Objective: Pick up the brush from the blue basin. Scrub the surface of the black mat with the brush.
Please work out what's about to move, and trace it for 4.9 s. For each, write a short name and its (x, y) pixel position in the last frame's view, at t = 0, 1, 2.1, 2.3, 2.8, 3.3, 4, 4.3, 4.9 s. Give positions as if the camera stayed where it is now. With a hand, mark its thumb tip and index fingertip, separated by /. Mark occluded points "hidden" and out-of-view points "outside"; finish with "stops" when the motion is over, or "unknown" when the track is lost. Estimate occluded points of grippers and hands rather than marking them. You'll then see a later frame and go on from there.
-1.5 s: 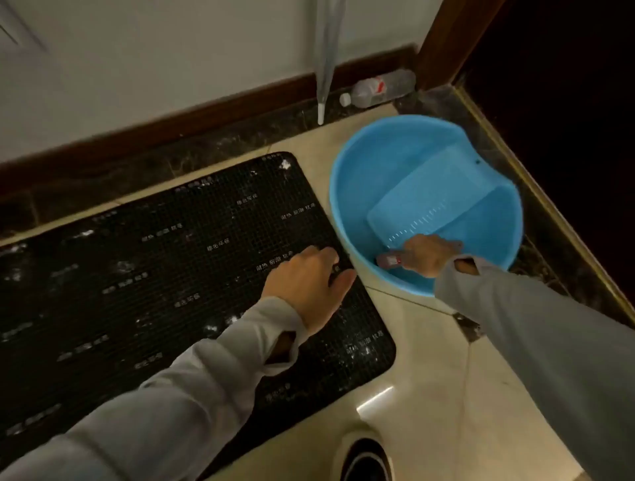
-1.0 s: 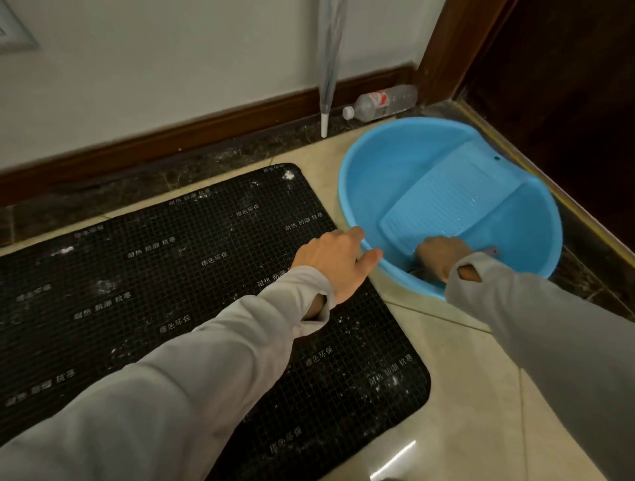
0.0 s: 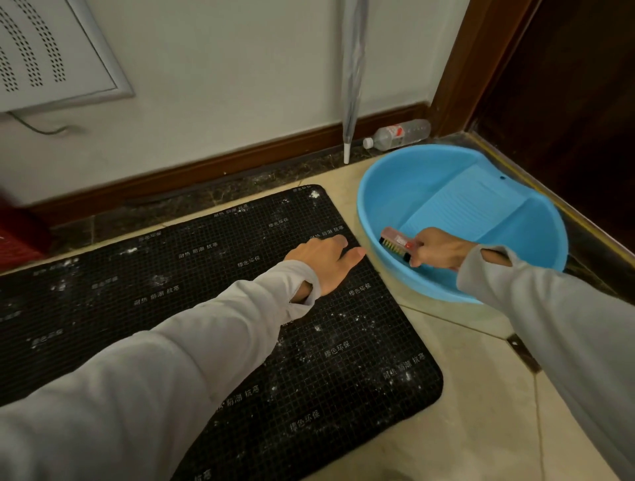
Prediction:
pink scrub brush: (399, 244) (368, 260) (420, 368) (390, 374) (386, 381) (416, 372) (368, 405) (410, 366) (323, 375)
left hand: (362, 246)/(341, 253) (298, 301)/(278, 312) (336, 406)/(330, 397) (338, 401)/(329, 398) (336, 399)/(332, 394) (334, 393)/(328, 402) (335, 395)/(335, 393) (335, 395)/(332, 396) (326, 399)/(307, 408)
right hand: (411, 266)/(415, 262) (371, 281)/(373, 251) (435, 392)/(440, 383) (403, 398)/(407, 381) (400, 405)/(414, 404) (423, 393)/(441, 399) (383, 421)/(401, 414) (416, 386)/(437, 392) (335, 391)/(352, 391)

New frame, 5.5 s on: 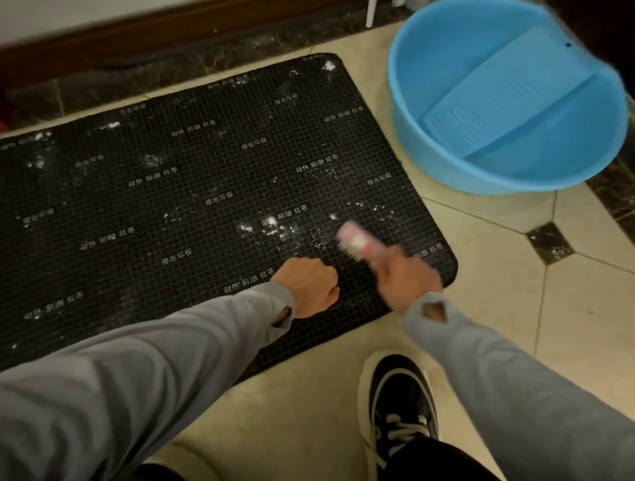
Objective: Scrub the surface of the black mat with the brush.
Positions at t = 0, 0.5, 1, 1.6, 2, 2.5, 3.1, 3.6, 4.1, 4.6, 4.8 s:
pink scrub brush: (364, 246) (354, 257) (367, 256) (426, 266) (386, 265) (417, 259) (444, 248) (404, 232) (373, 237) (341, 228) (409, 191)
left hand: (340, 279)/(318, 290) (335, 282)/(316, 294) (342, 272)/(323, 285) (352, 268)/(337, 273) (371, 273)/(354, 275) (377, 269)/(358, 273) (374, 271)/(354, 273) (368, 275)/(350, 280) (362, 274)/(344, 281) (352, 281)/(342, 275) (353, 278)/(343, 274)
right hand: (377, 261)/(392, 265) (371, 269)/(386, 271) (381, 271)/(398, 274) (434, 283)/(451, 289) (403, 296)/(401, 254) (427, 291)/(429, 247) (453, 279)/(456, 249) (412, 261)/(410, 229) (393, 270)/(384, 236) (366, 251)/(353, 218) (420, 211)/(420, 189)

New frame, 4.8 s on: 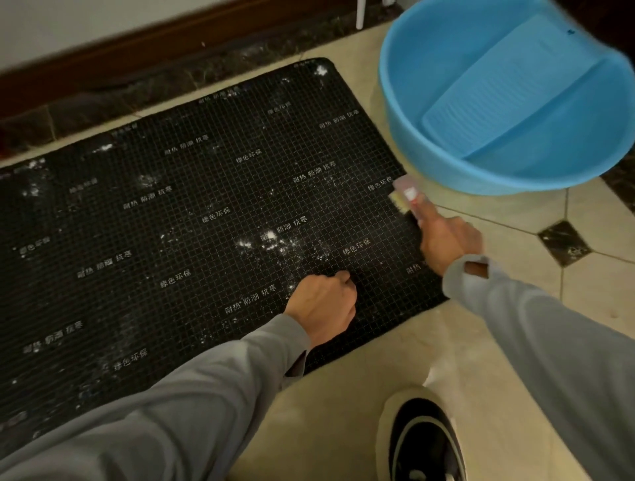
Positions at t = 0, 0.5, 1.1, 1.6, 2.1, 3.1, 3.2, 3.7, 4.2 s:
pink scrub brush: (410, 196) (396, 181) (352, 214) (382, 219) (358, 233) (389, 179) (339, 201) (358, 195) (342, 193)
left hand: (355, 293)/(345, 288) (353, 292)/(345, 289) (358, 294)/(343, 296) (338, 288)/(323, 304) (345, 281)/(326, 290) (347, 282)/(326, 270) (347, 281)/(327, 267) (348, 282)/(328, 272) (344, 286)/(329, 275)
right hand: (422, 218)/(421, 194) (417, 209)/(412, 178) (374, 237)/(364, 208) (397, 245)/(394, 212) (374, 256)/(378, 219) (402, 197)/(414, 213) (356, 219)/(370, 236) (371, 208)/(386, 226) (358, 206)/(373, 223)

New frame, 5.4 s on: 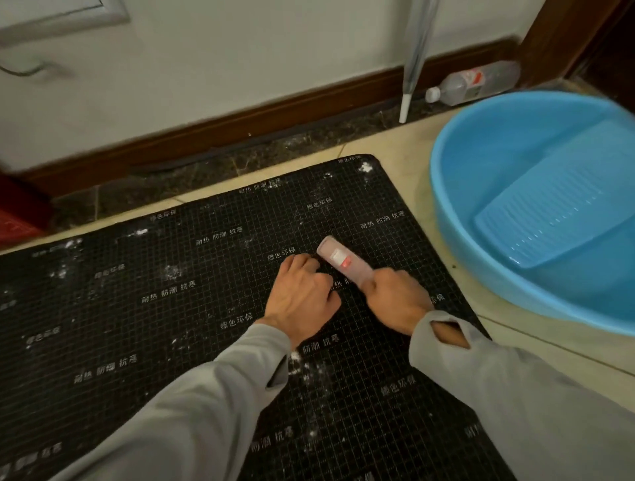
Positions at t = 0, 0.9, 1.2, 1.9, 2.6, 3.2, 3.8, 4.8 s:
pink scrub brush: (344, 262) (325, 198) (376, 162) (363, 165) (303, 183) (359, 160) (313, 189) (299, 202)
left hand: (337, 289)/(325, 292) (354, 267)/(341, 231) (354, 268)/(338, 234) (354, 266)/(337, 235) (354, 266)/(339, 233) (352, 267)/(336, 236) (352, 266)/(334, 238) (270, 299)/(253, 246)
right hand: (365, 279)/(375, 290) (339, 223)/(336, 194) (380, 188)/(386, 162) (368, 193)/(369, 161) (329, 204)/(313, 170) (368, 184)/(371, 158) (336, 203)/(326, 176) (318, 232)/(309, 193)

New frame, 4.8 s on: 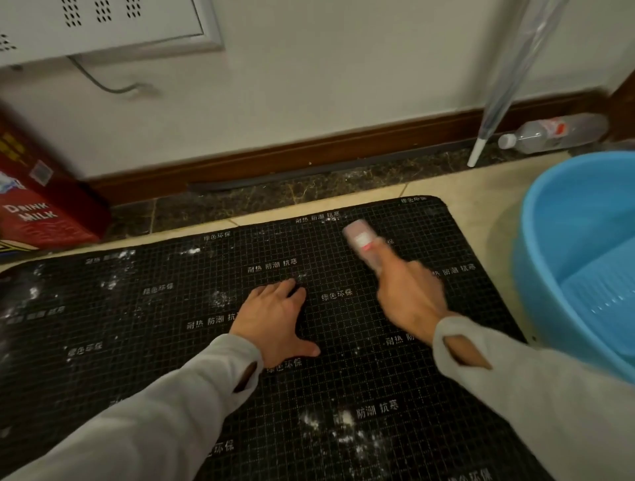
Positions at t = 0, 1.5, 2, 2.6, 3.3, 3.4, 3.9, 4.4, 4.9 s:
pink scrub brush: (365, 244) (400, 202) (334, 266) (362, 349) (476, 302) (418, 315) (435, 346) (378, 409) outside
left hand: (323, 348)/(307, 284) (325, 345)/(308, 281) (323, 349)/(305, 288) (323, 353)/(303, 292) (323, 352)/(305, 290) (323, 353)/(304, 291) (321, 352)/(304, 290) outside/(273, 379) outside/(276, 387)
right hand: (383, 279)/(378, 235) (412, 232)/(408, 200) (354, 295)/(346, 258) (400, 395)/(381, 337) (490, 353)/(492, 300) (437, 365)/(438, 310) (452, 389)/(455, 342) (404, 445)/(415, 457) outside

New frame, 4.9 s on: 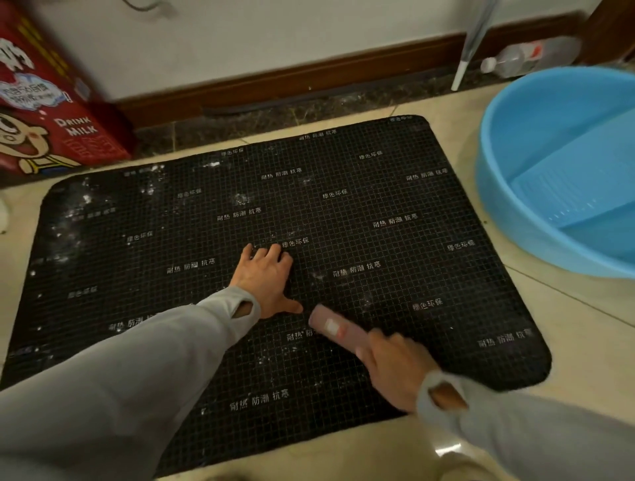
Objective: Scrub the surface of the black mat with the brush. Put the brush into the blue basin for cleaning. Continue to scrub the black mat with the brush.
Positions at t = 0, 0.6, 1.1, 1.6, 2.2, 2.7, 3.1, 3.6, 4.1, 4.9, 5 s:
pink scrub brush: (339, 330) (356, 315) (362, 341) (384, 297) (620, 156) (543, 182) (589, 175) (458, 186) (369, 245) (338, 311) (327, 335)
left hand: (305, 310)/(288, 257) (302, 310)/(286, 258) (304, 311)/(286, 257) (332, 291)/(314, 251) (427, 181)/(398, 200) (463, 192)/(434, 200) (435, 187)/(404, 202) (368, 233)/(351, 231) (324, 254)/(314, 238) (284, 268)/(304, 256) (285, 266)/(304, 255)
right hand: (359, 342)/(369, 346) (377, 325)/(390, 333) (387, 347)/(402, 348) (400, 312)/(415, 326) (633, 188)/outside (576, 198)/(562, 193) (613, 205)/(619, 192) (475, 214)/(473, 202) (388, 265)/(392, 252) (368, 332)/(368, 319) (360, 350)/(359, 337)

